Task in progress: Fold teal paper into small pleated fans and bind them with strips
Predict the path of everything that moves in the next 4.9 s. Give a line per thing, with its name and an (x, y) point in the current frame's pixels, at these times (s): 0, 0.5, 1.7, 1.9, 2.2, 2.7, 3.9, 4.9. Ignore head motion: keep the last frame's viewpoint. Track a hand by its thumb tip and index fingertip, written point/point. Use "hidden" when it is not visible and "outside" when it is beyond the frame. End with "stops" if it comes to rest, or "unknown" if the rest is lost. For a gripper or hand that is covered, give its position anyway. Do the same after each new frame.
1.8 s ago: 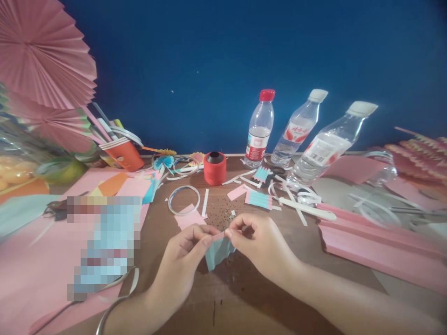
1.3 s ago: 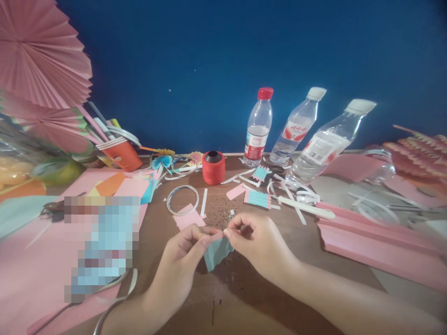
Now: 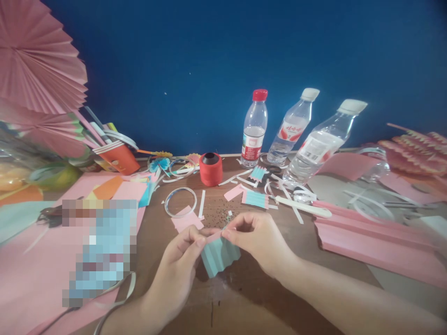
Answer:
teal pleated paper with pink edge: (219, 255) (219, 255) (219, 256) (219, 256) (220, 255) (222, 253) (225, 259) (244, 266)
left hand: (206, 236)/(203, 252) (205, 239)/(203, 254) (207, 239)/(203, 259) (208, 241)/(203, 258) (207, 241)/(201, 257) (205, 237)/(199, 253) (218, 249)/(212, 238) (165, 236)/(181, 232)
right hand: (223, 232)/(228, 236) (224, 233)/(229, 237) (224, 231)/(228, 228) (223, 233)/(230, 228) (225, 233)/(236, 221) (227, 233)/(238, 217) (232, 232)/(233, 236) (241, 230)/(240, 233)

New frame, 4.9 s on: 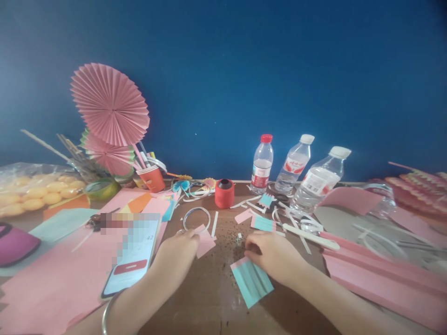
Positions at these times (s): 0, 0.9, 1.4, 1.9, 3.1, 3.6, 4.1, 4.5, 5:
narrow pink paper strip: (198, 230) (224, 272) (224, 272) (224, 272) (224, 272) (224, 272) (224, 272) (224, 272) (236, 274)
thin white tape roll: (196, 220) (205, 223) (213, 225) (217, 223) (222, 233) (228, 249) (227, 239) (202, 216) (196, 225)
short white tape strip with backing: hidden hidden hidden hidden hidden hidden hidden (246, 230) (244, 221)
right hand: (251, 250)/(250, 254) (273, 226)/(270, 231) (237, 239)/(229, 224) (239, 232)/(239, 233) (237, 231)/(234, 222) (242, 242)/(238, 223) (238, 244)/(233, 249) (251, 231)/(244, 232) (252, 225)/(248, 212)

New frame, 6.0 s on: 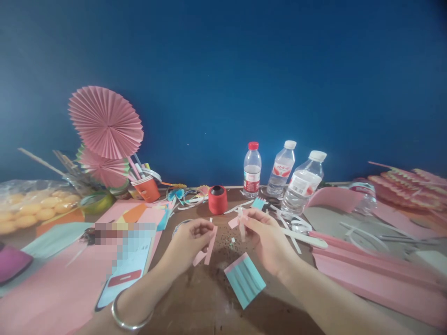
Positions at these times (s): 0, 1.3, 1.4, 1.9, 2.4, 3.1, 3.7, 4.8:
narrow pink paper strip: (210, 246) (227, 250) (227, 250) (227, 250) (230, 249) (230, 252) (225, 244) (225, 245)
short white tape strip with backing: (242, 224) (227, 246) (227, 246) (227, 246) (227, 246) (226, 250) (220, 238) (220, 239)
left hand: (215, 231)/(216, 232) (223, 239)/(225, 238) (223, 237)/(225, 238) (222, 238)/(225, 238) (221, 239)/(225, 237) (221, 237)/(224, 241) (218, 230)/(219, 238) (218, 228)/(220, 238)
right hand: (241, 218)/(242, 221) (224, 236)/(223, 244) (224, 237)/(223, 244) (224, 237)/(223, 244) (225, 237)/(224, 243) (222, 240)/(221, 245) (222, 242)/(224, 244) (222, 243)/(224, 250)

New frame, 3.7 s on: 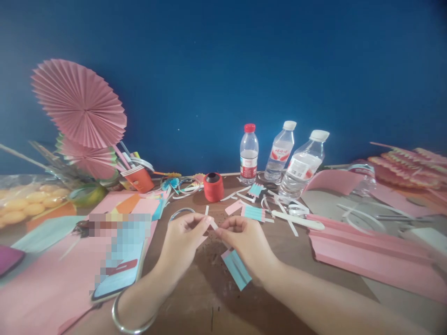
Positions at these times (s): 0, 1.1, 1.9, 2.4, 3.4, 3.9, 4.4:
narrow pink paper strip: (218, 233) (219, 235) (212, 224) (212, 221) (208, 220) stops
left hand: (212, 219)/(214, 227) (212, 216)/(215, 227) (206, 214)/(206, 221) (215, 222)/(208, 216) (211, 217)/(199, 216) (207, 218)/(196, 218) (206, 218)/(195, 218)
right hand: (216, 230)/(219, 232) (217, 231)/(219, 237) (218, 231)/(219, 230) (217, 228)/(220, 226) (219, 225)/(230, 217) stops

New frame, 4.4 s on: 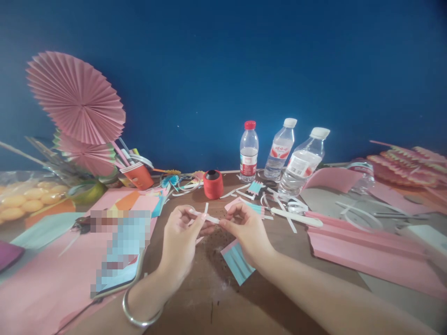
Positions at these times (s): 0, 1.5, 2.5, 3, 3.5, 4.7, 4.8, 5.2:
narrow pink paper strip: (206, 217) (216, 232) (222, 242) (213, 226) (216, 232) (215, 215) (211, 212) (194, 207)
short white tape strip with backing: (207, 218) (216, 232) (219, 235) (213, 224) hidden (228, 221) (229, 223) (243, 207)
left hand: (206, 214)/(194, 214) (212, 220)/(203, 196) (215, 228)/(215, 234) (210, 222)/(209, 228) (212, 226)/(212, 231) (203, 216)/(203, 219) (196, 211)/(196, 213) (184, 204)/(183, 207)
right hand: (221, 222)/(230, 215) (224, 215)/(222, 211) (215, 228)/(222, 235) (223, 231)/(217, 229) (223, 228)/(220, 233) (230, 214)/(233, 216) (235, 210)/(238, 212) (252, 196)/(254, 201)

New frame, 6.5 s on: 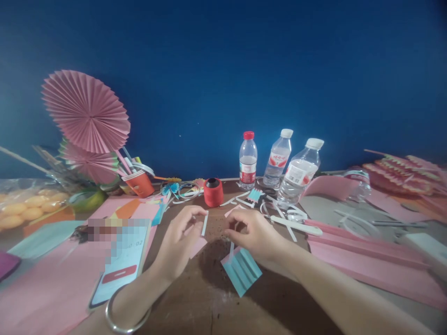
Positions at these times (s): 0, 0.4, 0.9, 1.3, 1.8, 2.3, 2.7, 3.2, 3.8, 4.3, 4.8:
narrow pink paper strip: (215, 236) (216, 239) (209, 241) (212, 249) (214, 249) (212, 255) (209, 248) (208, 236) (216, 237) (216, 236) (213, 251)
left hand: (203, 224)/(208, 216) (213, 239)/(217, 243) (210, 227)/(211, 237) (215, 232)/(216, 241) (215, 232)/(220, 242) (216, 232)/(219, 240) (218, 233)/(218, 240) (207, 217)/(210, 222) (201, 229)/(207, 216) (219, 235)/(224, 238) (217, 233)/(221, 236)
right hand: (229, 232)/(228, 234) (224, 238)/(222, 240) (218, 234)/(215, 228) (219, 235)/(216, 232) (222, 236)/(217, 233) (228, 239)/(214, 233) (226, 229)/(218, 227) (207, 245)/(207, 246) (233, 237)/(232, 244) (224, 230)/(225, 230) (221, 232)/(220, 227)

